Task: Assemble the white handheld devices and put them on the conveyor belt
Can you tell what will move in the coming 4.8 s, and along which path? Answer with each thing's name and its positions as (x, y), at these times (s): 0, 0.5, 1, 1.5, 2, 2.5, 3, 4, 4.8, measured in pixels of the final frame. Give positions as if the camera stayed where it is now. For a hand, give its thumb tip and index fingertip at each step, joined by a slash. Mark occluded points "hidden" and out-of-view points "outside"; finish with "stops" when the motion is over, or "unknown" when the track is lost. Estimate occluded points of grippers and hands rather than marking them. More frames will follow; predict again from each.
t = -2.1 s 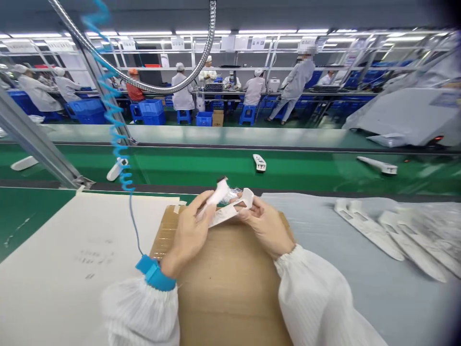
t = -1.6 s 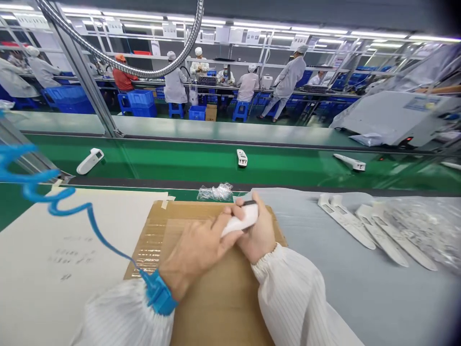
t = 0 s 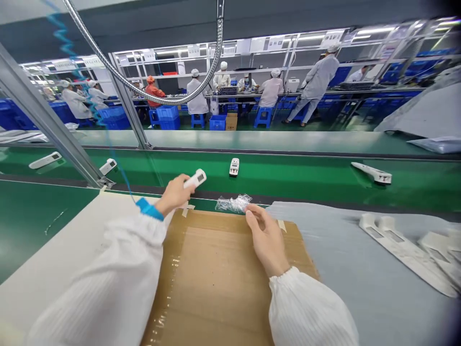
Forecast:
white handheld device body: (194, 180) (96, 157) stops
white handheld device body: (234, 167) (232, 163) (226, 190) (221, 242) (220, 223) (202, 209) (191, 208) (201, 217) (204, 198)
white plastic front cover: hidden hidden hidden hidden hidden hidden (387, 250) (401, 261) (297, 193)
left hand: (197, 187)/(194, 184) (235, 169)/(229, 170) (219, 189)/(209, 175) (237, 234)/(239, 214) (223, 227)/(226, 218) (214, 216)/(216, 204) (201, 208)/(201, 206) (216, 203)/(219, 211) (216, 202)/(215, 198)
right hand: (248, 210)/(246, 207) (246, 215)/(244, 211) (251, 210)/(256, 200) (242, 216)/(239, 215) (237, 223)/(238, 232) (228, 201)/(226, 197) (249, 205)/(249, 204) (401, 224)/(394, 223) (294, 185)/(301, 188)

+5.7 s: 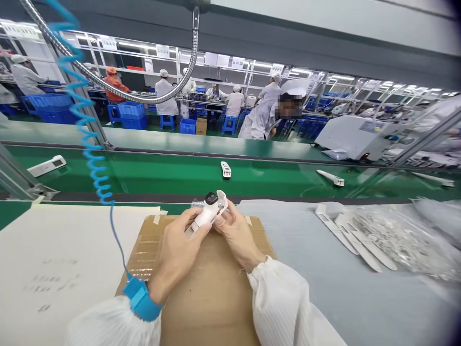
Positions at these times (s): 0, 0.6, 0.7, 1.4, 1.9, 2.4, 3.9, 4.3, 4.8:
white handheld device body: (204, 214) (211, 212) (218, 217) (215, 221) (209, 218) (159, 163) (117, 171) stops
white handheld device body: (225, 170) (225, 170) (225, 170) (225, 170) (225, 170) (225, 170) (185, 219) (177, 225) (196, 220)
left hand: (208, 222)/(206, 210) (213, 222)/(211, 210) (217, 227)/(219, 216) (214, 230)/(205, 208) (208, 229)/(207, 211) (169, 168)/(163, 167) (200, 225)/(198, 230) (186, 213)/(183, 216) (198, 217)/(192, 211)
right hand: (215, 213)/(216, 192) (217, 213)/(211, 207) (231, 203)/(218, 205) (232, 202)/(216, 211) (230, 204)/(211, 211) (218, 212)/(214, 212) (210, 225)/(210, 235) (217, 195)/(219, 198) (324, 213)/(327, 208)

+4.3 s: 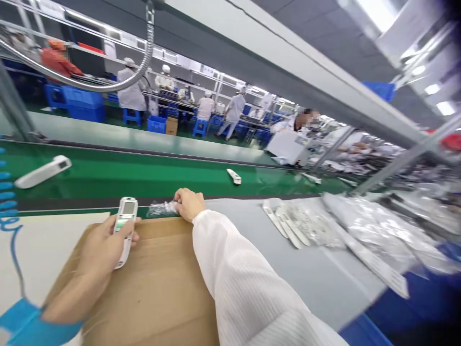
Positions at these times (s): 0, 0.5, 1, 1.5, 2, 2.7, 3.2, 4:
white handheld device body: (124, 229) (148, 222) (156, 224) (165, 219) (186, 236) (159, 226) (115, 166) (41, 166)
white handheld device body: (234, 176) (234, 176) (234, 176) (234, 176) (234, 176) (234, 176) (234, 176) (195, 177)
white plastic front cover: (274, 218) (273, 213) (242, 202) (178, 228) hidden hidden hidden hidden
left hand: (141, 216)/(140, 220) (155, 219)/(151, 213) (154, 213)/(159, 217) (164, 227)/(164, 214) (184, 247)/(178, 233) (173, 232)/(174, 214) (124, 167)/(117, 170) (182, 179)/(177, 174)
right hand: (179, 196)/(181, 199) (269, 208)/(271, 204) (247, 192)/(247, 192) (172, 226)/(169, 218) (200, 205)/(187, 218) (181, 210)/(169, 217) (179, 213)/(179, 216) (184, 210)/(184, 215)

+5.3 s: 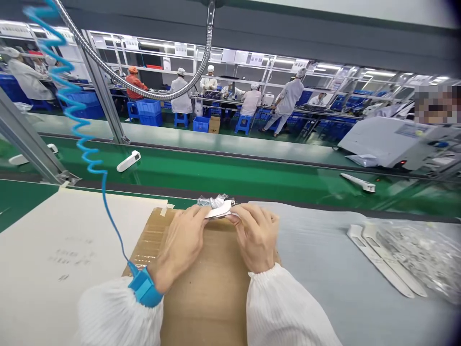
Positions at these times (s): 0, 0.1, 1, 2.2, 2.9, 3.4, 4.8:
white handheld device body: (219, 210) (217, 211) (189, 200) (204, 206) (224, 212) (221, 219) (99, 163)
white handheld device body: (358, 182) (358, 182) (358, 182) (358, 182) (358, 182) (358, 182) (285, 170)
white plastic front cover: (379, 259) (379, 259) hidden (225, 218) (230, 215) hidden hidden
left hand: (205, 218)/(214, 216) (204, 219)/(213, 217) (189, 204)/(186, 209) (208, 210)/(207, 207) (220, 224)/(222, 210) (221, 227)/(215, 211) (193, 208)/(192, 211)
right hand: (232, 210)/(231, 210) (231, 209)/(230, 211) (320, 215)/(323, 216) (229, 213)/(227, 203) (233, 209)/(226, 208) (236, 204)/(223, 209) (288, 180)/(289, 177)

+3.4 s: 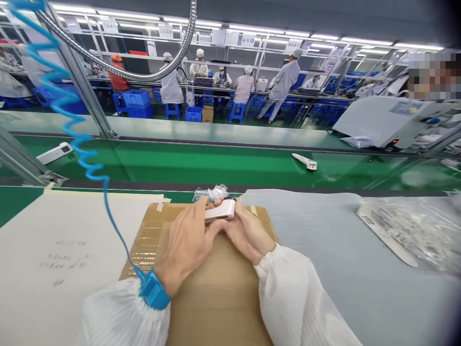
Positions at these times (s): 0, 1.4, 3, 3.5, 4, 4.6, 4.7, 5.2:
white handheld device body: (219, 210) (69, 159) stops
white handheld device body: (305, 161) (282, 156) (174, 200) hidden hidden (179, 206) (184, 192) (217, 207)
white plastic front cover: (385, 235) (385, 235) (385, 235) (378, 213) (348, 204) (200, 205) (201, 206) (221, 210)
left hand: (220, 218)/(213, 203) (189, 201)/(188, 204) (181, 201)/(185, 204) unknown
right hand: (234, 193)/(221, 200) (285, 166)/(285, 164) (221, 193)/(221, 199) (352, 204)/(360, 201) (334, 201)/(334, 194) (220, 206)/(220, 188) (222, 207)/(221, 192) (237, 193)/(223, 196)

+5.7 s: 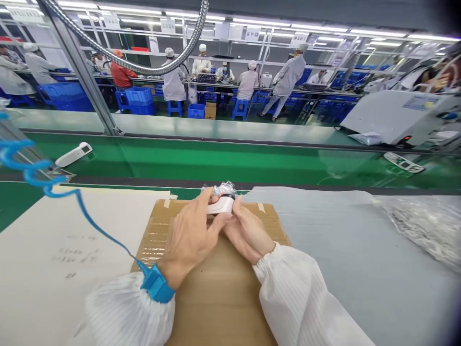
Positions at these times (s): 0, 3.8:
left hand: (221, 211)/(215, 192) (190, 190)/(180, 188)
right hand: (233, 191)/(219, 195) (344, 201)/(333, 198)

